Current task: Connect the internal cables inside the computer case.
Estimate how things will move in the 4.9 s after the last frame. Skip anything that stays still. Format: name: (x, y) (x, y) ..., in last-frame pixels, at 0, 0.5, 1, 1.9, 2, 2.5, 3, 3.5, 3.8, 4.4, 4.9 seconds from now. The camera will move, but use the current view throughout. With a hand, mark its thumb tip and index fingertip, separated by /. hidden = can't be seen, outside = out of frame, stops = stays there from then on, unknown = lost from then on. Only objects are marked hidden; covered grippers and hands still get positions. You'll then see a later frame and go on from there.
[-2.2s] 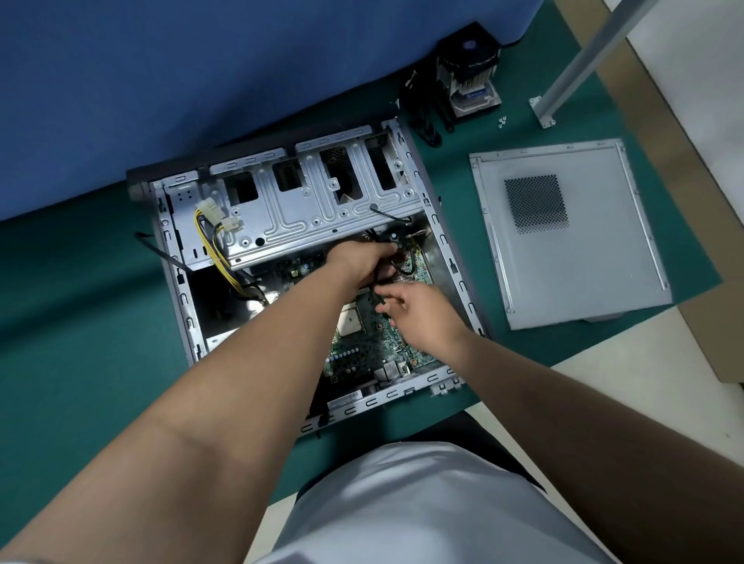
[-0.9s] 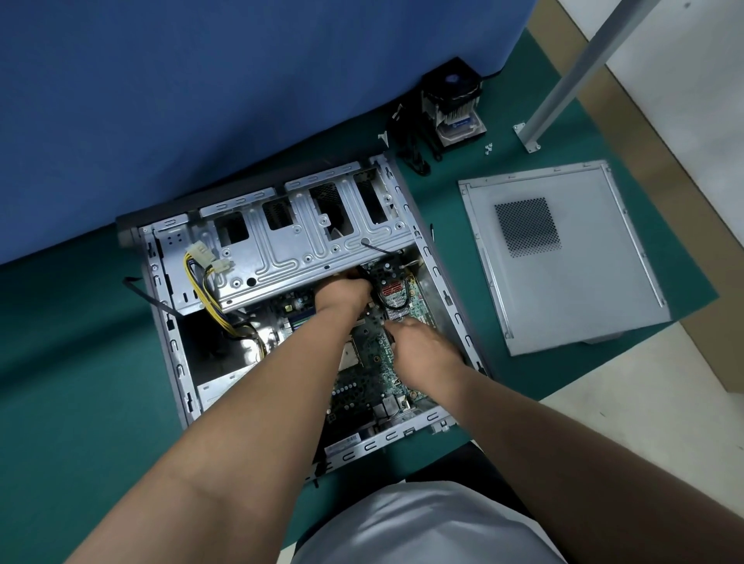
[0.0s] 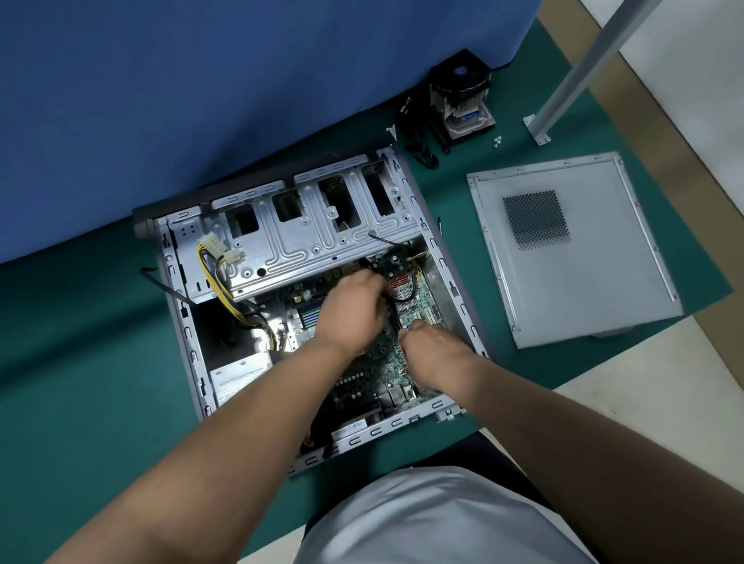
thick black cable: (393, 315) (396, 326) (396, 329) (396, 332) (396, 331) (377, 295) (383, 301) (397, 344) stops
thin black cable with white tag: (171, 291) (171, 291) (171, 291) (171, 291) (171, 291) (171, 291) (171, 291) (171, 291) (157, 286) (194, 346) (307, 268)
left hand: (376, 303)/(382, 293) (368, 327)/(393, 299) (370, 325)/(394, 295) (368, 331)/(393, 299) (367, 333)/(390, 301) (270, 320)/(264, 276) (267, 322)/(264, 276) (204, 298)/(170, 277) (171, 285)/(171, 283) (299, 346)/(302, 337) (304, 341)/(312, 319)
right hand: (432, 360)/(410, 341) (433, 362)/(419, 351) (425, 352)/(415, 343) (422, 347)/(411, 339) (422, 346)/(411, 339) (386, 334)/(370, 300) (379, 343)/(376, 299) (364, 315)/(358, 297) (355, 312)/(351, 298) (235, 307)/(238, 287) (296, 211)/(291, 224)

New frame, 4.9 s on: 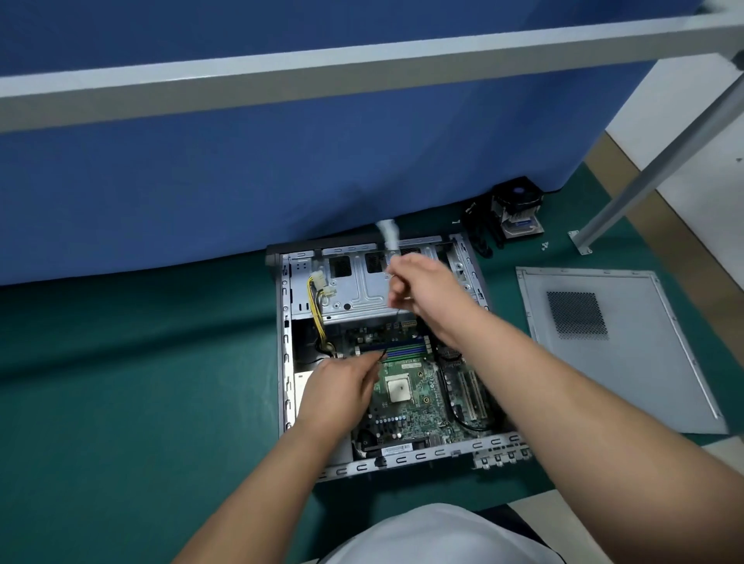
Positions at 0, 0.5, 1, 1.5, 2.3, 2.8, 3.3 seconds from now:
thin black cable with white tag: (393, 305) (402, 301) (408, 313) (380, 308) (375, 301) (380, 301) (403, 330)
left hand: (376, 362)/(384, 348) (318, 332)/(337, 307) (354, 351)/(365, 310) (420, 325)/(428, 320) (430, 336)/(434, 333) (420, 346)/(425, 343) (452, 365)/(452, 365)
right hand: (397, 262)/(393, 269) (476, 275)/(465, 274) (474, 298)/(471, 299) (445, 326)/(433, 332) (434, 340)/(430, 338) (424, 279)/(418, 251) (417, 282)/(410, 252)

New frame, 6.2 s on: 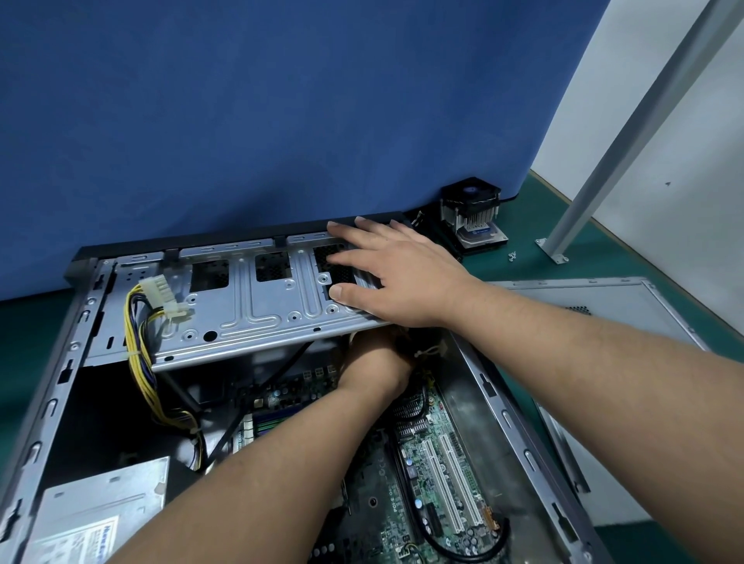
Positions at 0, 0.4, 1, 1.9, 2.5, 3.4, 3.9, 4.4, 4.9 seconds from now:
thin black cable with white tag: hidden (283, 369) (280, 371) (194, 370) stops
yellow-black power cable with small connector: (149, 349) (149, 349) (149, 349) (149, 349) (173, 348) (180, 363) (165, 354) (167, 362) (184, 403)
yellow multi-wire power cable with large white connector: (137, 356) (137, 356) (137, 356) (137, 356) (174, 340) (179, 361) (150, 345) (168, 354) (192, 389)
right hand: (332, 286)/(328, 255) (333, 287)/(328, 256) (335, 287)/(331, 261) (333, 286)/(332, 263) (290, 393)/(284, 380) (224, 421)/(225, 403) (204, 421)/(193, 405) (201, 405)/(193, 385) (229, 409)/(204, 386)

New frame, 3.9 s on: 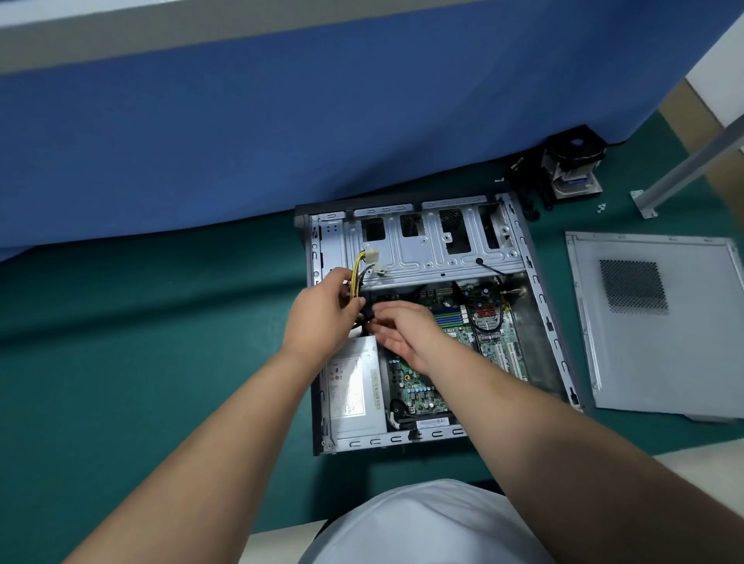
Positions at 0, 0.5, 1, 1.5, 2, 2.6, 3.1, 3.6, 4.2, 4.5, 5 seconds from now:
yellow-black power cable with small connector: (360, 283) (366, 289) (379, 312) (391, 318) (408, 334) (417, 345) (413, 337) (410, 325) (412, 349) (409, 350) (416, 347)
yellow multi-wire power cable with large white connector: (355, 278) (361, 283) (379, 305) (394, 313) (408, 329) (419, 340) (414, 330) (403, 325) (365, 287) (366, 284) (382, 285)
left hand: (360, 296)/(355, 281) (353, 298)/(354, 295) (358, 316)/(359, 317) (376, 318)/(360, 341) (338, 332)/(388, 287) (401, 310)/(371, 305) (388, 331)/(376, 320) (399, 330)/(396, 318) (360, 309)/(355, 306) (359, 303)/(356, 291) (367, 305)/(368, 284)
right hand: (377, 318)/(371, 309) (384, 312)/(380, 302) (401, 317)/(393, 306) (390, 332)/(392, 315) (437, 334)/(437, 338) (434, 344)/(435, 330) (435, 335)/(439, 329) (430, 321)/(424, 309) (443, 333)/(445, 320) (441, 335)/(442, 320) (447, 331)/(443, 324)

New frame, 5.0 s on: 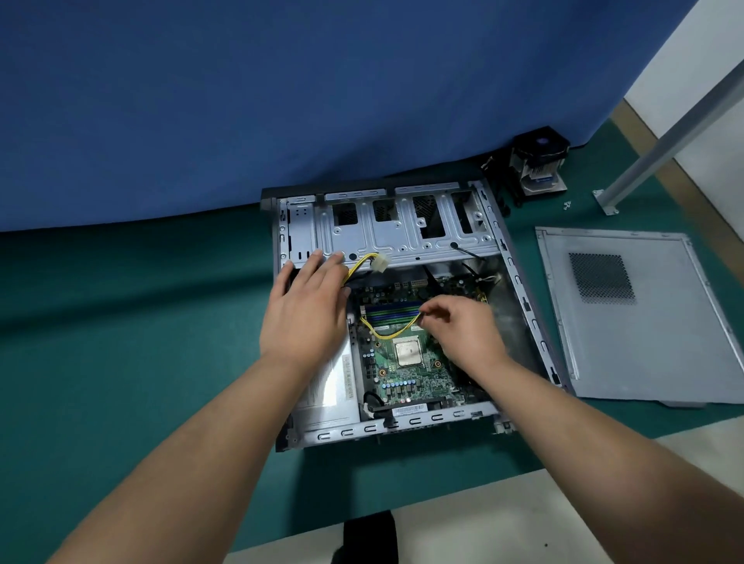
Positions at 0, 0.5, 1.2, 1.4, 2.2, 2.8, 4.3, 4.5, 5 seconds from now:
yellow-black power cable with small connector: (392, 335) (396, 321) (392, 305) (392, 304) (391, 307) (391, 304) (400, 287) stops
yellow multi-wire power cable with large white connector: (356, 266) (358, 266) (358, 266) (360, 265) (359, 266) (358, 266) (409, 333) (402, 323) (398, 299)
left hand: (340, 288)/(341, 268) (338, 287)/(340, 269) (338, 284)/(341, 276) (339, 284)/(342, 275) (338, 284)/(342, 275) (338, 285)/(342, 269) (367, 298)/(356, 254) (366, 296)/(356, 254) (360, 293)/(355, 259)
right hand: (424, 319)/(420, 312) (414, 293)/(415, 292) (406, 282)/(397, 274) (408, 282)/(396, 273) (408, 284)/(395, 273) (409, 283)/(395, 274) (452, 324)/(450, 319) (442, 304)/(430, 300) (436, 285)/(422, 276)

